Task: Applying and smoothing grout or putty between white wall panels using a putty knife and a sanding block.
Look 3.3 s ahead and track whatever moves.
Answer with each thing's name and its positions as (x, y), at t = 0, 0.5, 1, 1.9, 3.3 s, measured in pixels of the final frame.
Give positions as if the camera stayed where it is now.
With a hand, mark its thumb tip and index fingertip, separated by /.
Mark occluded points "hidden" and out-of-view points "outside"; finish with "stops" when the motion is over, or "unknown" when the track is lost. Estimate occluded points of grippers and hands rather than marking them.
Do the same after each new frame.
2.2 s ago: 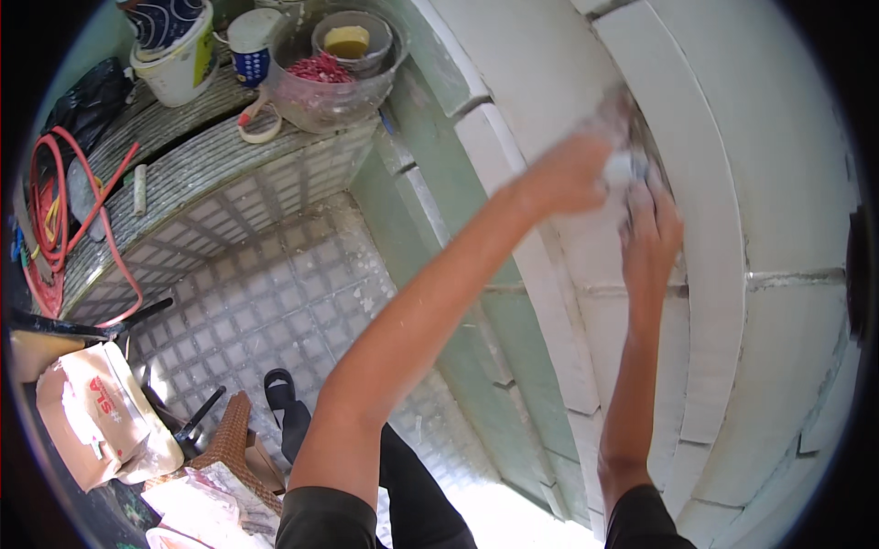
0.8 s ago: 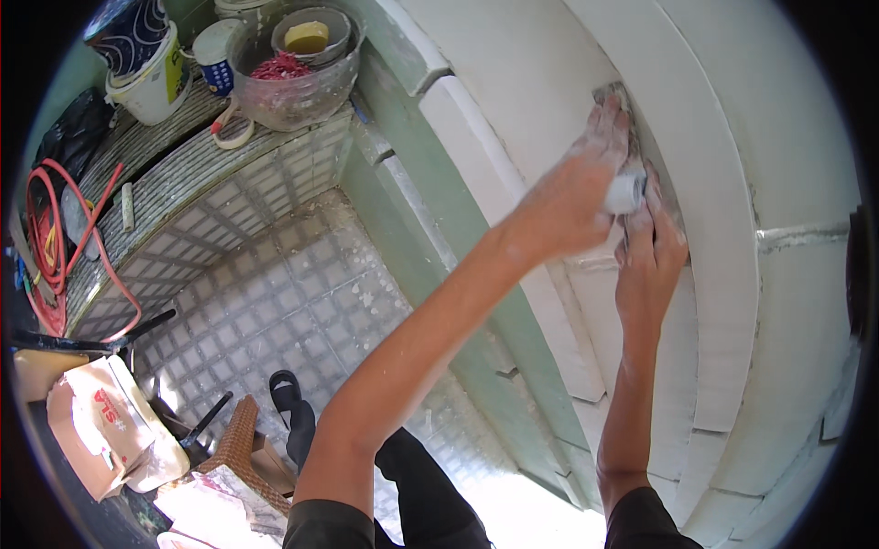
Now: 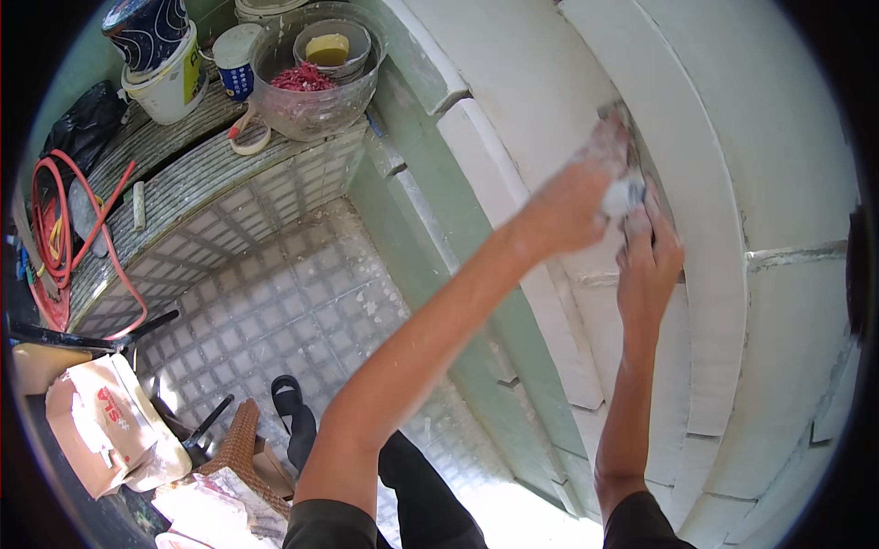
metal putty knife: (636, 178) (630, 232) (586, 79) (327, 348) outside
white sanding block: (618, 198) (609, 249) (569, 98) (337, 392) (504, 397)
left hand: (601, 204)/(626, 144) (589, 243)/(626, 183) (547, 110)/(575, 70) (366, 412)/(372, 374) outside
right hand: (641, 215)/(640, 188) (629, 267)/(636, 227) (595, 110)/(597, 87) (383, 439)/(382, 402) (505, 418)/(541, 396)

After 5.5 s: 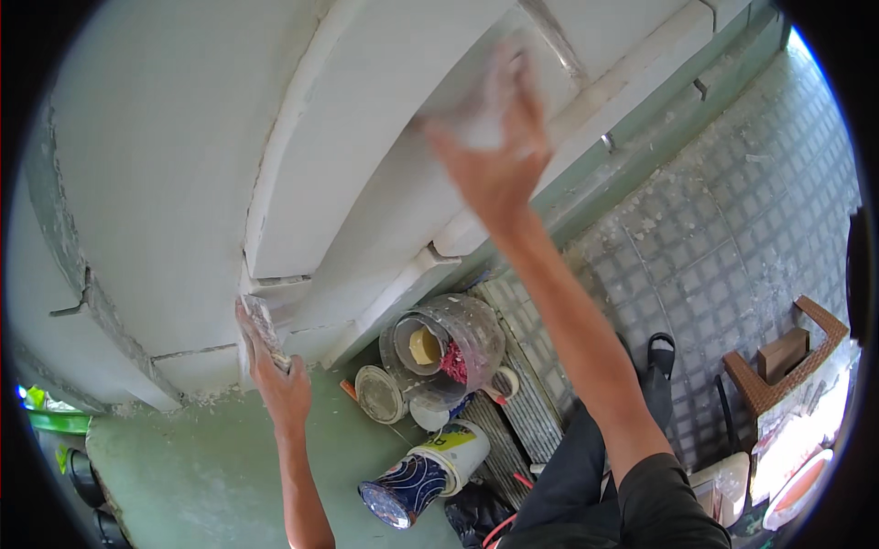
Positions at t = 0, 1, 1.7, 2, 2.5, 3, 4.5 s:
metal putty knife: (266, 334) (291, 264) (441, 281) (477, 263) (480, 268) (483, 257) (488, 254)
white sanding block: (481, 110) (499, 91) (445, 138) (454, 139) (432, 150) (474, 115) (367, 233)
left hand: (285, 367)/(238, 309) (307, 275)/(248, 222) (427, 293)/(393, 253) (468, 281)/(449, 234) (475, 283)/(451, 235) (476, 288)/(454, 239) (494, 290)/(470, 262)
right hand: (401, 172)/(441, 96) (440, 102)/(515, 45) (394, 162)/(431, 81) (421, 140)/(475, 85) (394, 171)/(417, 104) (437, 124)/(494, 60) (356, 243)/(369, 188)

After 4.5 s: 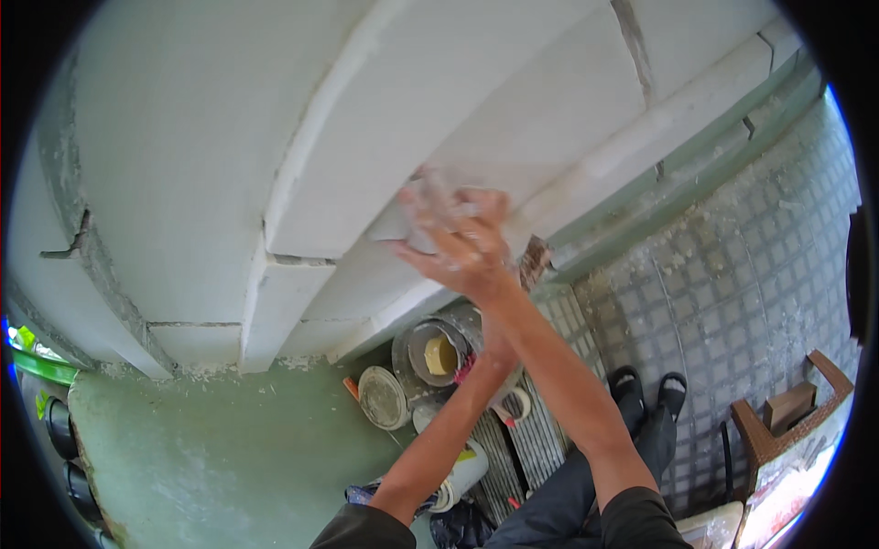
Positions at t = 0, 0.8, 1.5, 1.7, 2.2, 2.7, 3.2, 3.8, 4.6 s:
metal putty knife: (532, 265) (529, 265) (534, 259) (559, 371) (421, 454) (548, 423) (576, 247) (420, 233) (369, 230)
white sanding block: (415, 220) (420, 224) (602, 375) (653, 436) (426, 437) (523, 385) (504, 416) (417, 253) (383, 235)
left hand: (532, 304)/(511, 271) (524, 314)/(519, 300) (534, 295)/(510, 242) (570, 401)/(584, 356) (441, 477)/(441, 425) (565, 427)/(559, 379) (532, 413)/(501, 428) (452, 261)/(366, 262) (421, 252)/(352, 235)
right hand: (398, 229)/(427, 167) (400, 221)/(429, 160) (576, 412)/(628, 346) (626, 471)/(683, 397) (484, 503)/(461, 439) (598, 448)/(596, 426) (622, 261)/(611, 246) (453, 244)/(420, 201) (386, 257)/(366, 225)

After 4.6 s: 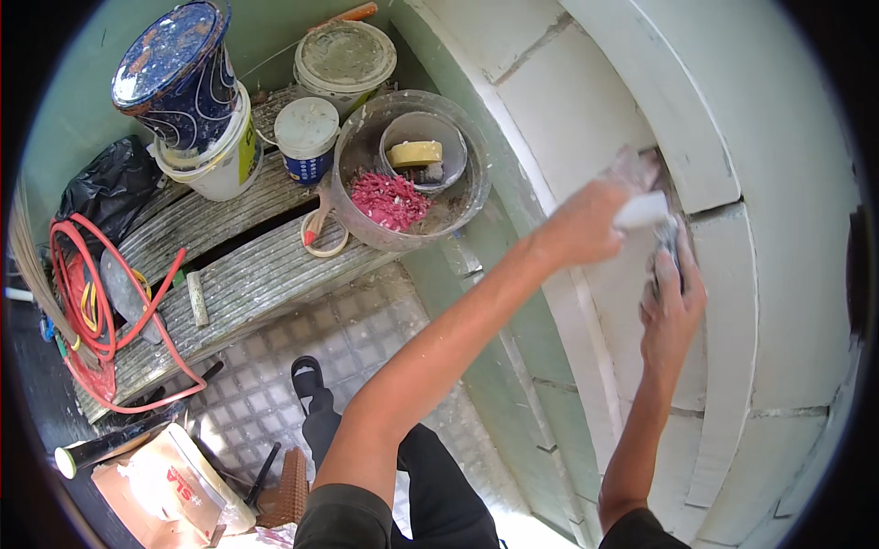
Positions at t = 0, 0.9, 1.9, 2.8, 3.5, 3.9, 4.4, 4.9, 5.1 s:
metal putty knife: (666, 222) (647, 200) (625, 146) (612, 131) (590, 98) (536, 311) (511, 370) (531, 228) (533, 220)
white sanding block: (641, 210) (624, 190) (603, 138) (594, 125) (570, 95) (553, 67) (574, 40) (618, 108) (600, 94)
left hand: (609, 227)/(651, 181) (599, 197)/(624, 164) (578, 146)/(596, 124) (566, 136)/(582, 103) (547, 112)/(555, 90) (551, 66)/(527, 65) (581, 64)/(561, 54) (621, 109)/(603, 97) (601, 104)/(580, 88)
right hand: (664, 249)/(668, 219) (645, 227)/(649, 201) (623, 157)/(626, 140) (611, 146)/(612, 130) (587, 116)/(596, 103) (530, 343)/(542, 322) (514, 398)/(516, 378) (555, 279)/(555, 252) (546, 273)/(549, 245)

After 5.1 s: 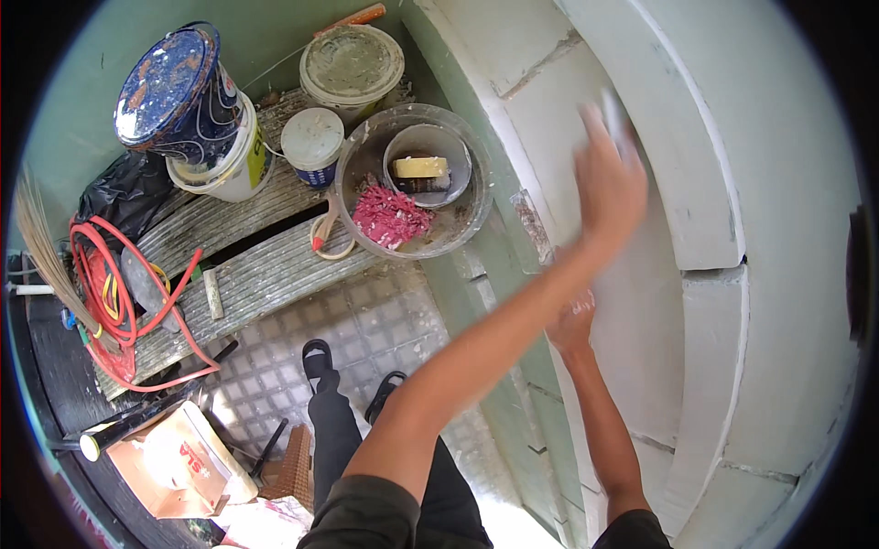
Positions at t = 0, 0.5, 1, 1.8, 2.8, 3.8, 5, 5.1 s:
metal putty knife: (537, 239) (544, 237) (547, 237) (548, 268) (493, 464) (573, 95) (547, 9) (547, 4)
white sanding block: (613, 121) (617, 115) (612, 118) (573, 59) (132, 325) (576, 111) (547, 24) (552, 20)
left hand: (613, 131)/(591, 113) (622, 130)/(607, 115) (618, 126)/(603, 122) (591, 70)/(568, 68) (153, 317)/(147, 317) (565, 126)/(560, 58) (533, 28)/(536, 9) (536, 32)/(541, 19)
right hand: (545, 292)/(550, 266) (544, 286)/(557, 257) (554, 289)/(565, 257) (540, 282)/(557, 248) (477, 483)/(490, 474) (569, 140)/(583, 120) (555, 32)/(547, 40) (553, 25)/(545, 34)

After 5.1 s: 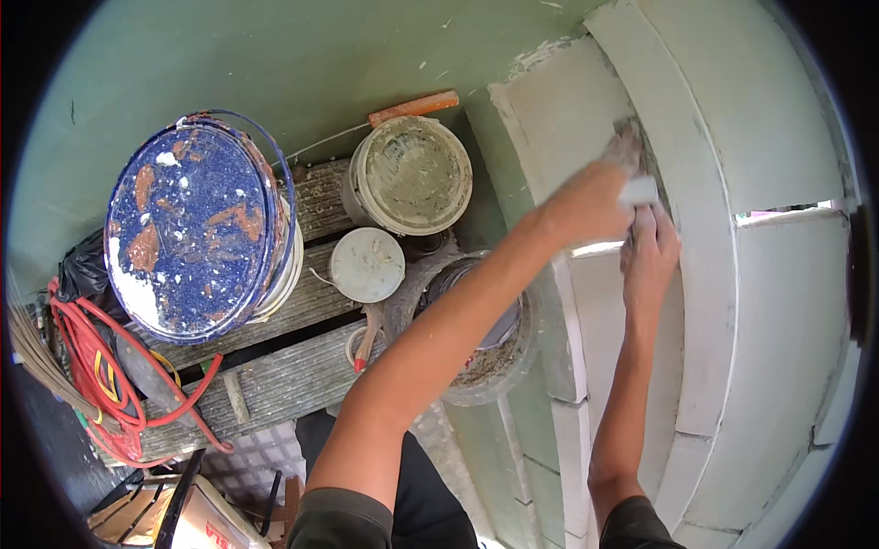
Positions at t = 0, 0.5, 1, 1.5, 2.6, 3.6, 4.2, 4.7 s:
metal putty knife: (640, 173) (610, 136) (532, 337) (503, 421) (558, 445) (803, 309) (818, 218) (806, 142)
white sanding block: (637, 192) (606, 154) (560, 103) (614, 119) (502, 430) (801, 323) (803, 217) (781, 132)
left hand: (621, 205)/(625, 182) (604, 167)/(609, 148) (563, 81)/(561, 91) (616, 117)/(599, 126) (517, 404)/(516, 391) (784, 344)/(821, 269) (788, 233)/(813, 173) (770, 149)/(781, 98)
right hand: (642, 209)/(626, 205) (619, 172)/(612, 161) (543, 368)/(545, 343) (511, 444)/(507, 425) (561, 482)/(557, 454) (787, 348)/(791, 319) (818, 263)/(820, 228) (816, 182)/(814, 152)

